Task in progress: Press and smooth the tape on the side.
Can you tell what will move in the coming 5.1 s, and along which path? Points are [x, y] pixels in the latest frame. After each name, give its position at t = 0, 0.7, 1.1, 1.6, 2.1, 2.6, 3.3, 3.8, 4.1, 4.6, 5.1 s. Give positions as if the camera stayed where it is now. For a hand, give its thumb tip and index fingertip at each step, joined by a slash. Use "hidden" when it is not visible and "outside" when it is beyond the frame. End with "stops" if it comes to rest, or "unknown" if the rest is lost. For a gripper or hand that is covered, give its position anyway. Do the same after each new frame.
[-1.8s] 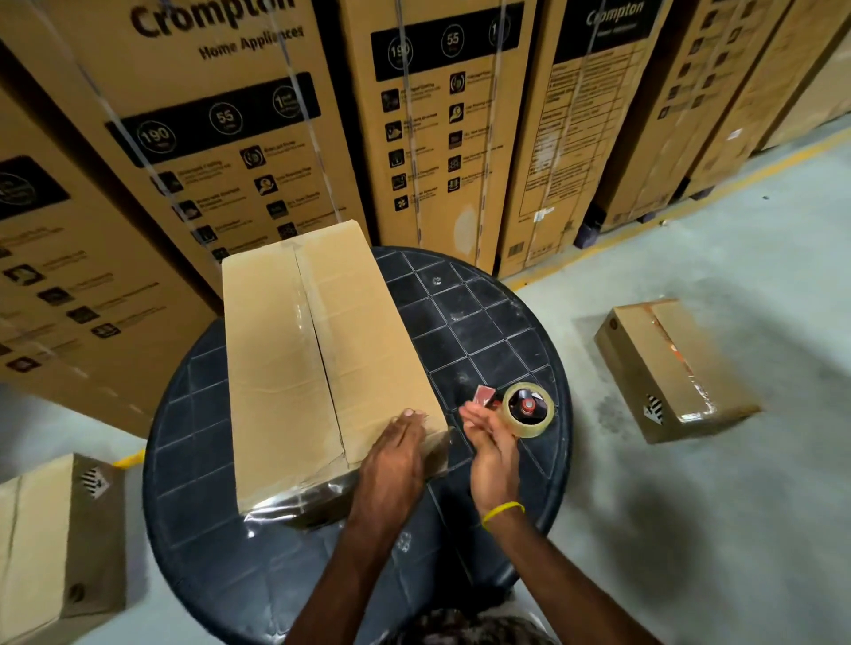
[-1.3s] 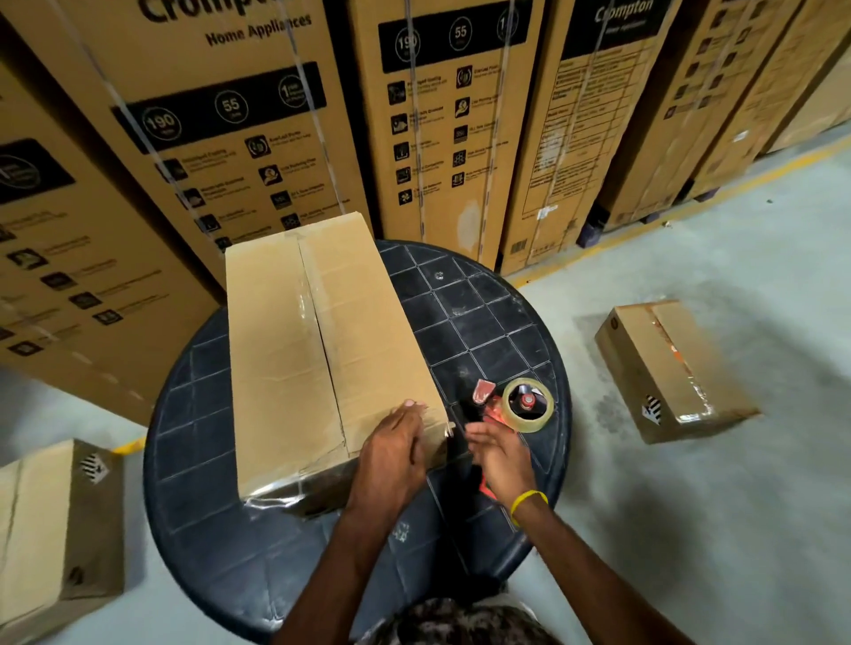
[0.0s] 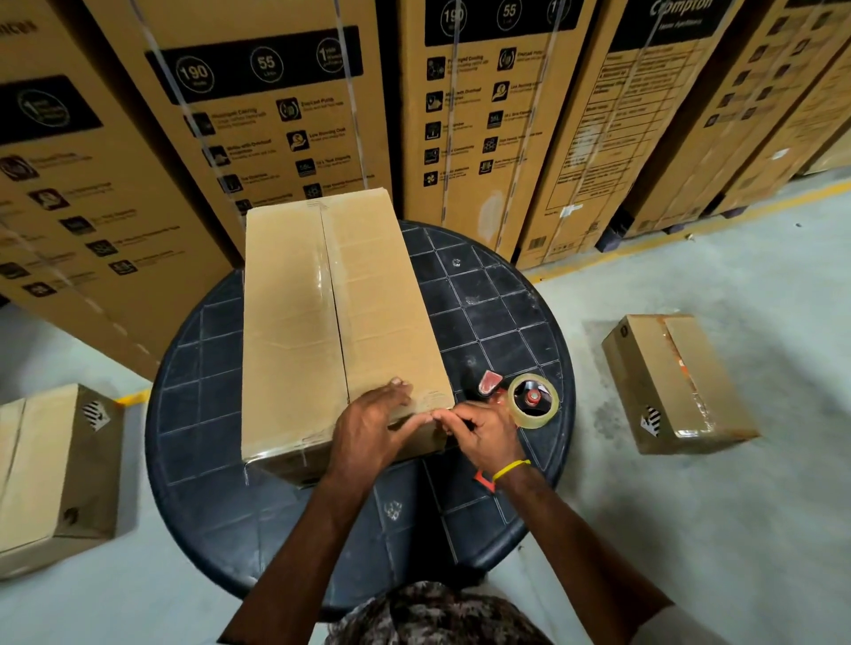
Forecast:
left hand: [425, 428]/[408, 409] [410, 431]/[394, 400] [376, 448]/[366, 407] [207, 450]/[233, 463] [248, 436]/[278, 462] [273, 456]/[248, 499] [272, 468]/[256, 448] [268, 454]/[259, 447] [270, 457]/[259, 452] [260, 462]/[252, 449] [243, 462]/[220, 428]
right hand: [439, 406]/[443, 421] [419, 420]/[424, 385] [382, 438]/[394, 390] [390, 445]/[364, 398] [387, 447]/[364, 398] [375, 455]/[362, 401] [282, 462]/[275, 451] [324, 447]/[327, 440] [419, 419]/[417, 412] [452, 415]/[447, 400] [443, 416]/[442, 404]

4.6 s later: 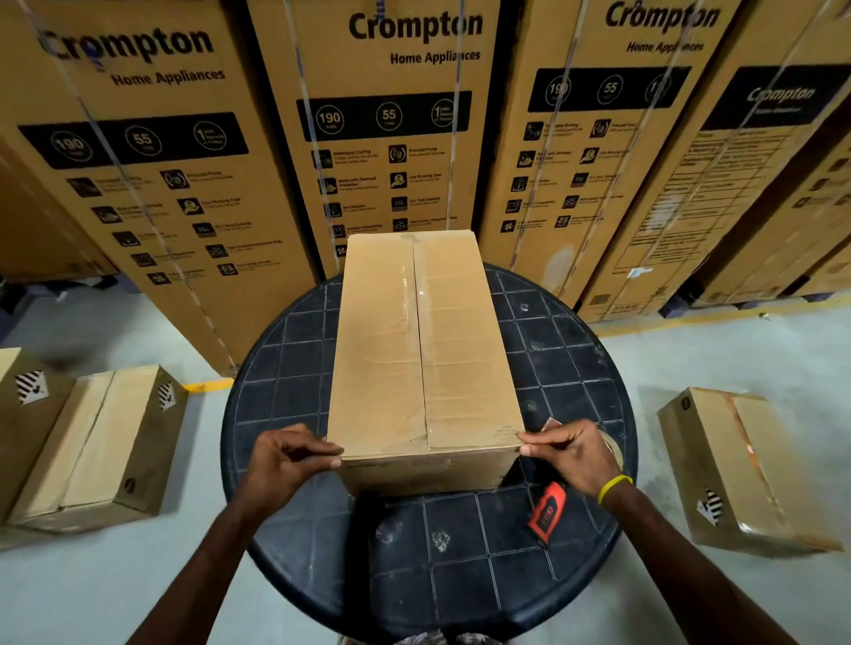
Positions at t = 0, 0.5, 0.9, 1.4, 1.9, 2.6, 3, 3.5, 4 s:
long brown cardboard box: [422, 352] [422, 352] [357, 386] [362, 422] [359, 424] [341, 368] [364, 371] [390, 371] [392, 373]
left hand: [343, 463]/[338, 450] [326, 460]/[311, 424] [409, 462]/[305, 408] [340, 548]/[284, 452] [354, 552]/[276, 445] [464, 460]/[425, 391] [455, 499]/[443, 400] [377, 495]/[399, 415] [374, 492]/[323, 449]
right hand: [524, 453]/[521, 437] [516, 452]/[515, 440] [370, 566]/[355, 535] [264, 499]/[257, 453] [449, 350]/[444, 326] [444, 410]/[460, 386] [458, 459]/[456, 431] [402, 480]/[421, 475] [485, 451]/[499, 416]

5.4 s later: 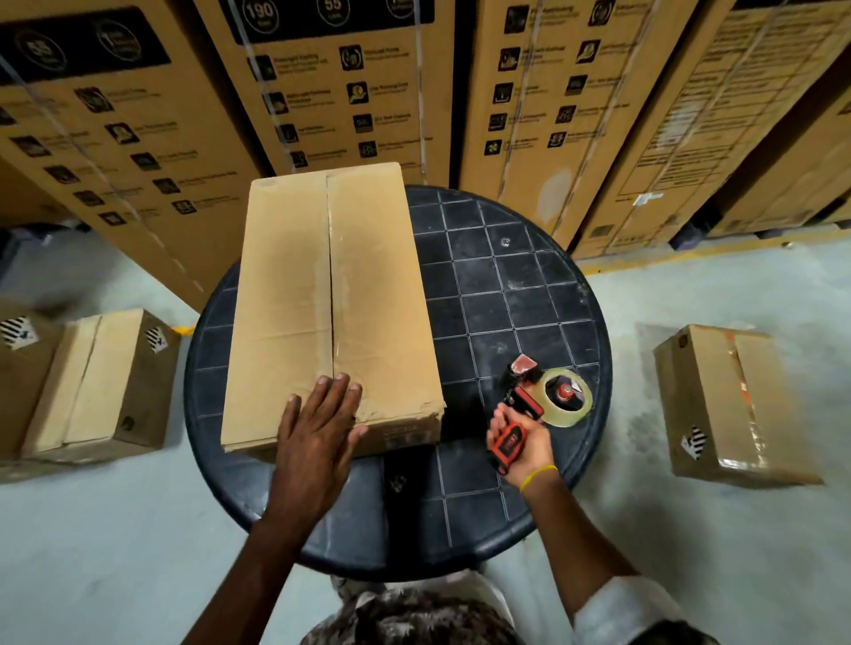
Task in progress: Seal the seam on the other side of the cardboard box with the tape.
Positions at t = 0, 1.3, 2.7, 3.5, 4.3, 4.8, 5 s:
red tape dispenser with tape roll: [545, 399] [385, 390] [372, 404] [398, 392] [393, 391] [392, 389] [415, 390]
left hand: [358, 424]/[353, 388] [256, 406]/[293, 405] [178, 436]/[185, 446] [213, 439]/[214, 446] [268, 463]/[248, 430] [320, 506]/[334, 426] [307, 481]/[328, 426]
right hand: [506, 415]/[501, 411] [361, 457]/[361, 415] [372, 447]/[363, 385] [416, 420]/[400, 394] [413, 420]/[388, 392] [417, 422]/[415, 397] [433, 429]/[432, 394]

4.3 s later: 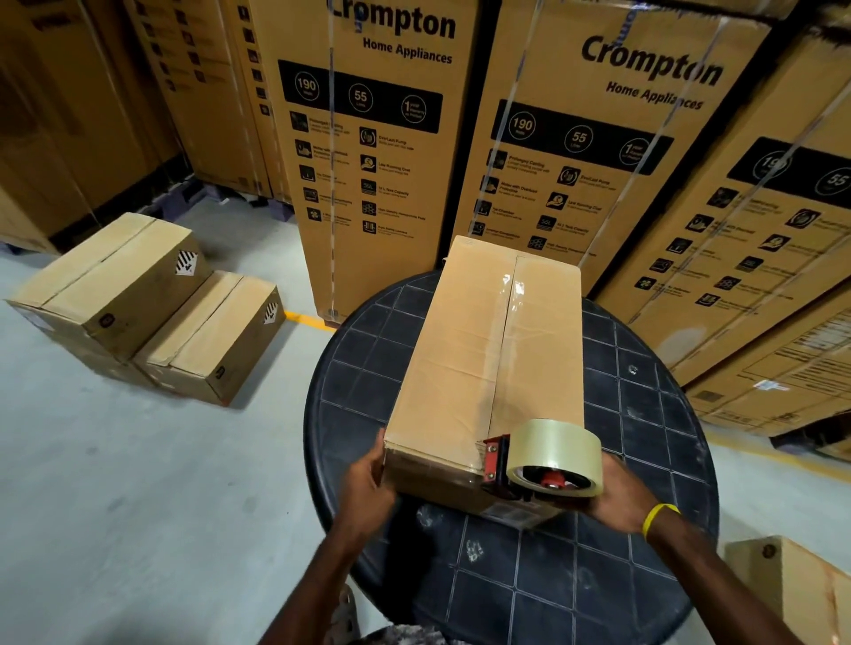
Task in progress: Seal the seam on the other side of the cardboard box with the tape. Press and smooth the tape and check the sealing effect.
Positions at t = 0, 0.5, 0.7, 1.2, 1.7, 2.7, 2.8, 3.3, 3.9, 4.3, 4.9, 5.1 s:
red tape dispenser with tape roll: [543, 463] [530, 459] [560, 471] [661, 501] [692, 511] [622, 521] [629, 550] [649, 547] stops
left hand: [410, 474]/[403, 436] [433, 536]/[471, 468] [431, 506]/[466, 466] [440, 486]/[471, 457] [435, 482]/[466, 454] [607, 483]/[598, 493] [607, 485]/[598, 496] [593, 499]/[597, 501] [604, 484]/[600, 499] [592, 526]/[594, 441] [524, 512]/[540, 484] [519, 518]/[542, 485]
right hand: [554, 499]/[540, 462] [549, 502]/[546, 477] [574, 517]/[571, 483] [687, 576]/[656, 495] [708, 576]/[692, 510] [665, 573]/[672, 558] [676, 609]/[693, 609] [601, 543]/[597, 573] [594, 503]/[590, 507] [586, 502]/[590, 511] [581, 486]/[578, 517] [575, 491]/[564, 519]

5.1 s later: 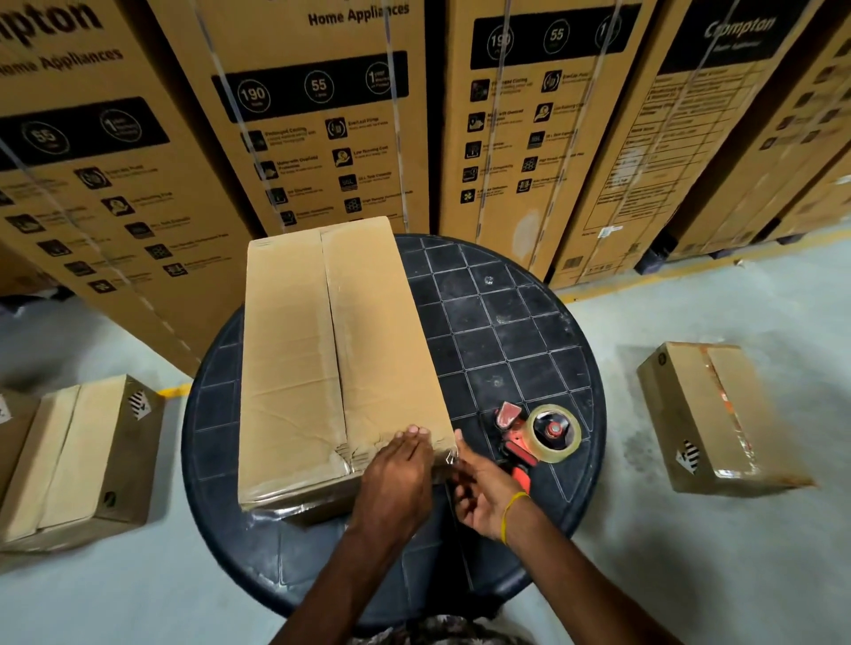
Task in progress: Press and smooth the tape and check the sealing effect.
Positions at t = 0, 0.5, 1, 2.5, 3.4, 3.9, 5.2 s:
left hand: [412, 490]/[420, 448] [413, 488]/[421, 448] [414, 480]/[421, 481] [433, 465]/[415, 444] [381, 479]/[376, 442] [187, 504]/[226, 520] [275, 518]/[249, 494]
right hand: [450, 434]/[450, 466] [428, 483]/[449, 418] [459, 457]/[451, 464] [447, 448]/[439, 418] [400, 464]/[443, 426] [368, 483]/[382, 441] [365, 478]/[382, 438]

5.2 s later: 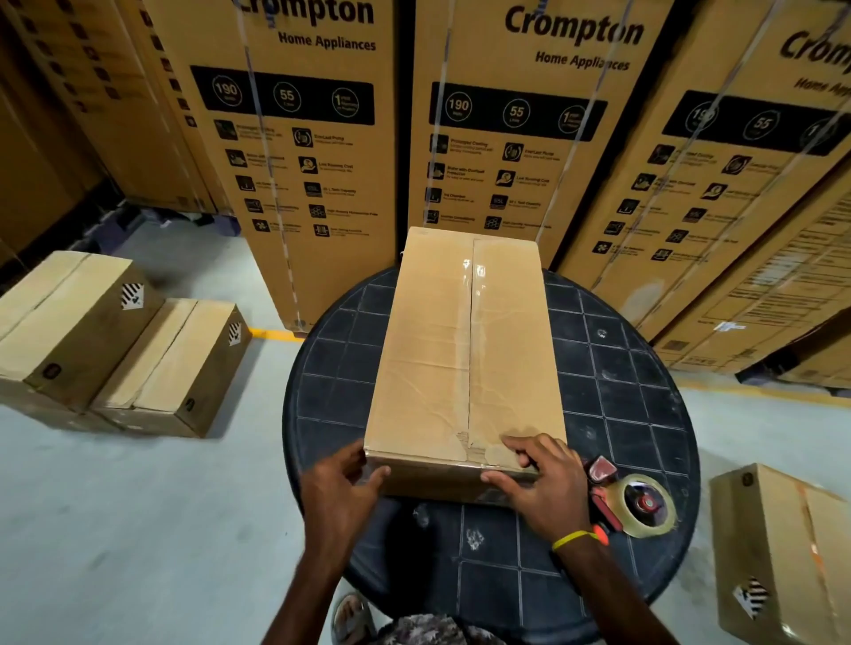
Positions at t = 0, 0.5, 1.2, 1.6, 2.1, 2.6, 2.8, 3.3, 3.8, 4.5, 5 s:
long brown cardboard box: [469, 355] [469, 355] [469, 355] [469, 355] [469, 355] [469, 355] [469, 355] [435, 374] [410, 397] [406, 431] [374, 407]
left hand: [388, 476]/[371, 446] [393, 472]/[354, 420] [377, 458]/[376, 441] [378, 463]/[372, 437] [378, 458]/[368, 441] [382, 463]/[376, 432] [376, 458]/[374, 431] [497, 441]/[428, 385] [420, 499]/[374, 420] [346, 469]/[356, 442] [508, 509]/[464, 384]
right hand: [484, 472]/[502, 443] [480, 477]/[501, 441] [373, 464]/[365, 438] [378, 455]/[379, 448] [513, 479]/[511, 469] [556, 482]/[561, 465] [573, 480]/[572, 460] [496, 527]/[487, 506] [401, 454]/[400, 459] [553, 385]/[545, 357] [525, 416]/[533, 385]

